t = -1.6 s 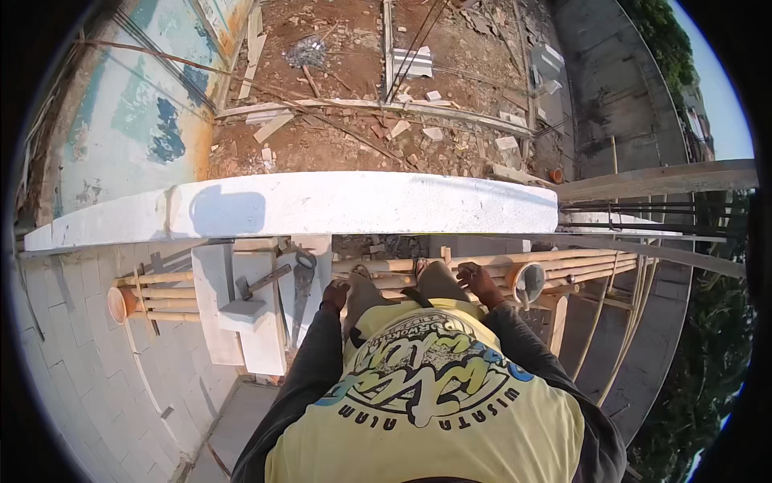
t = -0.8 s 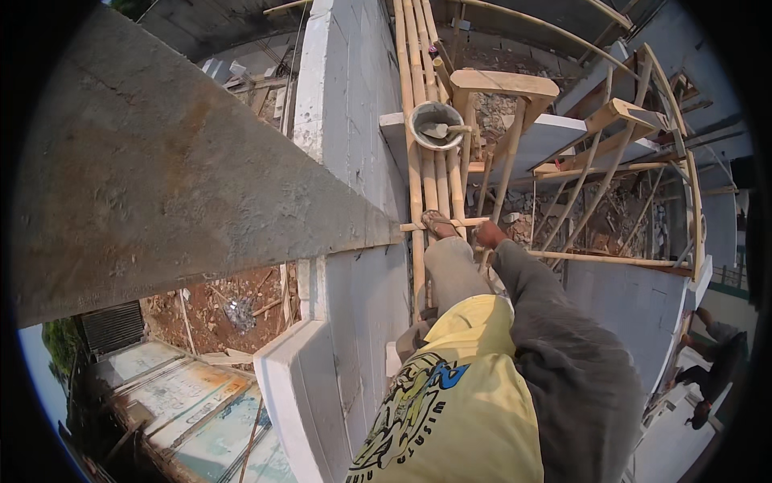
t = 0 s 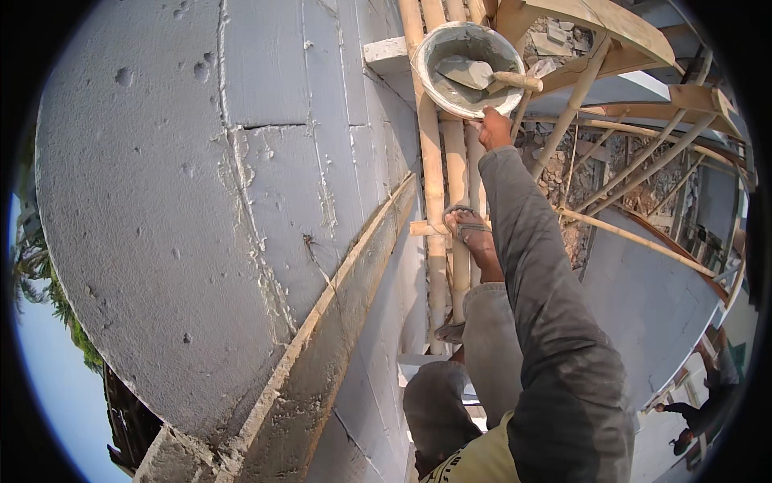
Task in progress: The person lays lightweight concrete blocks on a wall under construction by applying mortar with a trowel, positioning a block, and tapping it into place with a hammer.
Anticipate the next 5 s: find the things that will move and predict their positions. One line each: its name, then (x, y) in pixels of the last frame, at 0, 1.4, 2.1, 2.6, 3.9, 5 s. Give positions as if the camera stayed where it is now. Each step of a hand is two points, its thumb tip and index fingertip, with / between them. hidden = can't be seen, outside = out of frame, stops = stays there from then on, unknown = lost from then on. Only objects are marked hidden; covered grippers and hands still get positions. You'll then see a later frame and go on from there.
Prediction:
mortar bucket: (469, 70) outside outside outside outside outside
trowel with wooden handle: (480, 76) (430, 475) (432, 481) outside outside outside
left hand: (433, 431)/(419, 426) (474, 436)/(476, 424) (446, 465)/(446, 452) (437, 474)/(439, 461) outside/(406, 468) (428, 480)/(424, 465)
right hand: (488, 105)/(487, 107) (501, 473)/(489, 462) (495, 453)/(489, 442) (486, 482)/(485, 470) outside outside

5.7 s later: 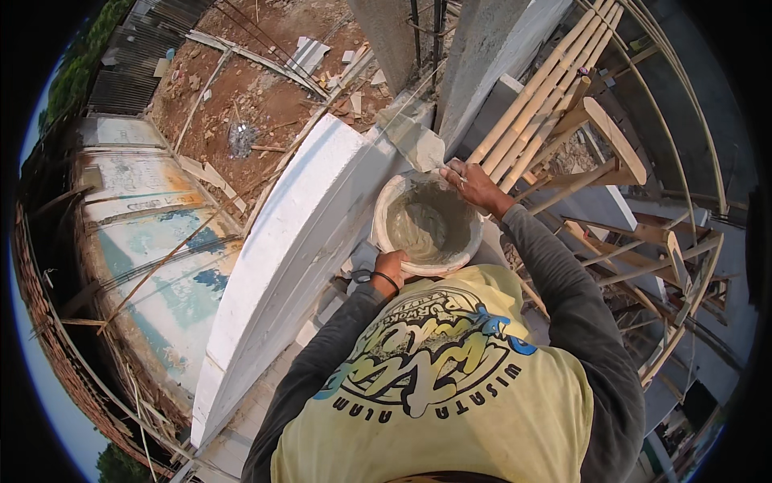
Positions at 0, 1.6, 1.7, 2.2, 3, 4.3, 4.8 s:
mortar bucket: (427, 222) (446, 213) (447, 212) (456, 204) (428, 220) (445, 212) (430, 210)
trowel with wooden handle: (427, 151) (478, 205) (479, 207) (456, 230) (390, 179) (443, 226) (457, 212)
left hand: (406, 254)/(407, 248) (422, 241)/(422, 239) (423, 241)/(421, 237) (425, 232)/(418, 207) (412, 263)/(414, 256) (419, 245)/(411, 225) (402, 249)/(400, 236)
right hand: (446, 173)/(450, 179) (501, 226)/(510, 228) (503, 228)/(511, 229) (479, 246)/(478, 244) (417, 231)/(414, 199) (461, 256)/(460, 250) (492, 243)/(475, 235)

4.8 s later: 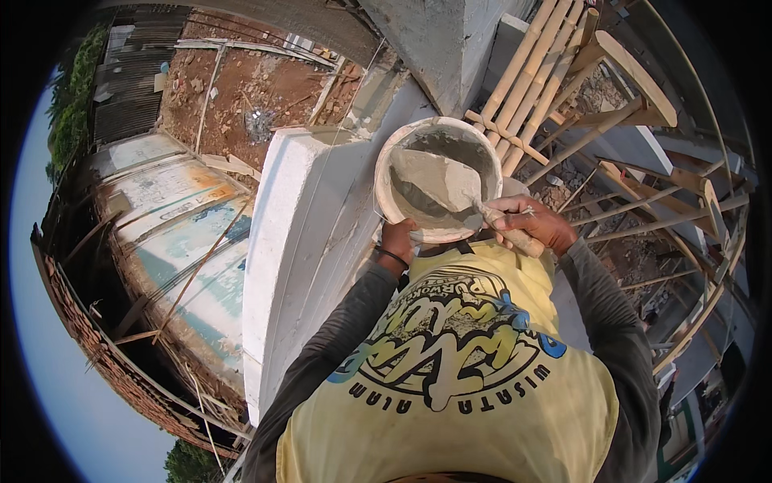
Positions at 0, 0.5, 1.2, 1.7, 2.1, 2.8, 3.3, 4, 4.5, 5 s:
mortar bucket: (438, 179) (432, 195) (444, 191) (447, 187) (454, 184) (435, 191) (438, 194) (443, 181) (453, 175) (429, 184)
trowel with wooden handle: (455, 188) (377, 157) (387, 155) (460, 187) (457, 215) (398, 171) (417, 137) (461, 182) (448, 209) (431, 100)
left hand: (414, 224)/(410, 210) (411, 240)/(408, 230) (422, 234)/(421, 222) (429, 226)/(421, 211) (428, 220)/(415, 196) (415, 227)/(412, 216) (425, 230)/(424, 219) (428, 213)/(427, 209) (433, 206)/(418, 181) (419, 217)/(416, 204)
right hand: (496, 222)/(480, 211) (410, 194)/(398, 171) (422, 201)/(412, 174) (492, 233)/(492, 220) (482, 241)/(475, 236) (436, 237)/(430, 206) (454, 186)/(447, 165) (502, 214)/(494, 206) (478, 227)/(475, 225) (465, 168)/(464, 131)

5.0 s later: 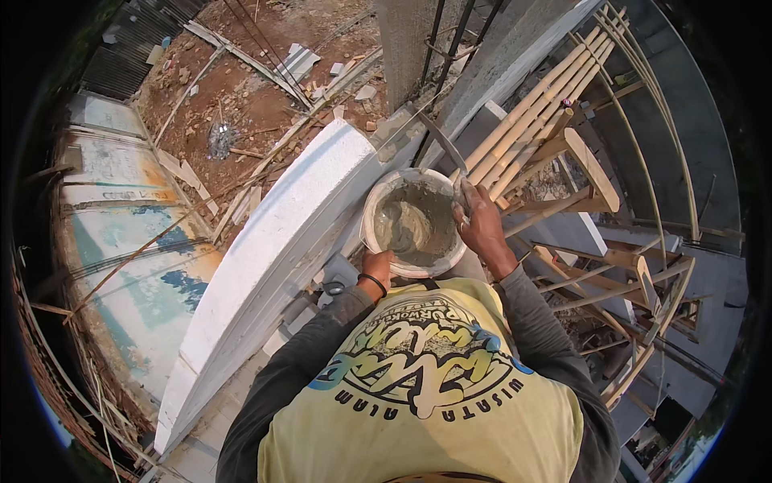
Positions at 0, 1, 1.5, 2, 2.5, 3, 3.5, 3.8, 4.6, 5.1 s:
mortar bucket: (415, 222) (460, 214) (487, 186) (496, 179) stops
trowel with wooden handle: (448, 149) (459, 228) (479, 199) (485, 185) stops
small cut white concrete block: hidden hidden hidden hidden (330, 367) (330, 367) (318, 366) (328, 369) (118, 263) (336, 10)
left hand: (392, 253)/(390, 241) (418, 238)/(419, 226) (407, 267)/(395, 244) (375, 286)/(362, 272) (363, 281)/(353, 281) (375, 329)/(382, 341) (317, 352)/(328, 376) (329, 366)/(338, 385) (112, 398)/(51, 317) (293, 62)/outside
right hand: (458, 210)/(463, 180) (495, 233)/(501, 230) (485, 215)/(485, 218) (469, 216)/(471, 215) (452, 195)/(448, 193) (455, 191)/(453, 192) (436, 206)/(439, 200) (432, 205)/(434, 201) (432, 217)/(429, 210) (479, 218)/(473, 216)

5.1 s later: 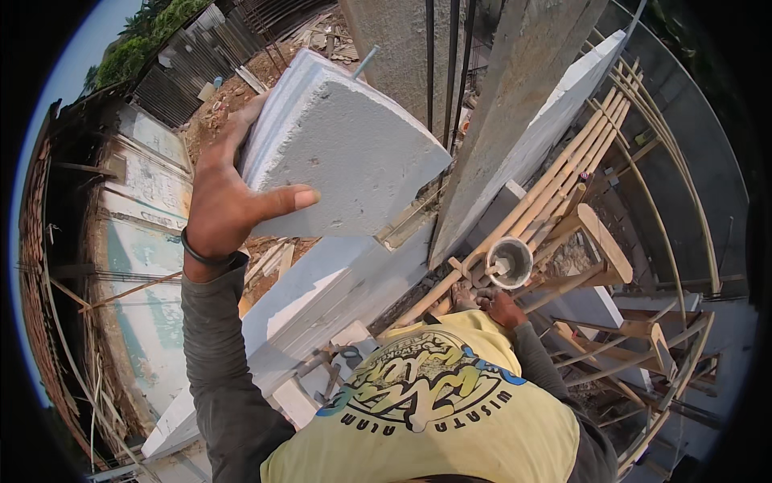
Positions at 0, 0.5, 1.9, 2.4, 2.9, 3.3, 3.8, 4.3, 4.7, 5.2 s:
small cut white concrete block: (344, 151) (369, 163) (399, 174) (403, 173) (399, 175) (401, 176) (404, 175) (400, 180) stops
left hand: (314, 197)/(271, 98) (363, 199)/(319, 116) (396, 201)/(367, 139) (399, 194)/(372, 132) (398, 195)/(365, 134) (397, 196)/(369, 134) (399, 195)/(369, 142) (392, 197)/(363, 140) (394, 196)/(358, 137) (390, 190)/(353, 138)
right hand: (482, 298)/(478, 297) (481, 262)/(478, 256) (483, 249)/(474, 233) (492, 55)/(492, 36) (495, 62)/(505, 54) (469, 49)/(480, 45) (352, 67)/(345, 37) (346, 86)/(317, 57) (370, 73)/(353, 56) (375, 80)/(354, 55)

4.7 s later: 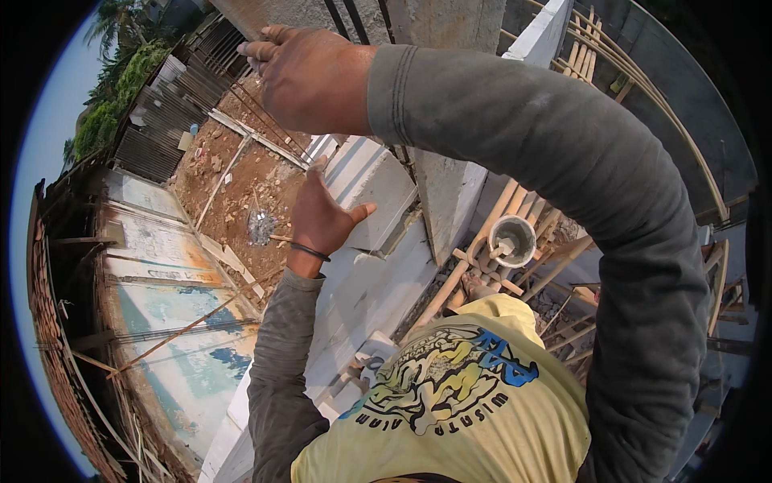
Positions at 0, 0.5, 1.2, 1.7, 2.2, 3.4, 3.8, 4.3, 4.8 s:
small cut white concrete block: (372, 191) (368, 188) (371, 191) (376, 191) (378, 189) (379, 191) (368, 182) (338, 165) (288, 178)
left hand: (370, 208)/(324, 161) (364, 204)/(320, 164) (365, 205)/(345, 176) (372, 209)/(354, 180) (381, 208)/(359, 169) (380, 206)/(337, 163) (372, 194)/(327, 146) (324, 176)/(288, 111) (273, 210)/(234, 132)
right hand: (313, 102)/(296, 90) (321, 107)/(297, 89) (297, 103)/(273, 86) (283, 93)/(268, 82) (301, 93)/(283, 77) (292, 96)/(275, 78) (304, 77)/(313, 65) (291, 101)/(282, 91) (306, 84)/(299, 74)

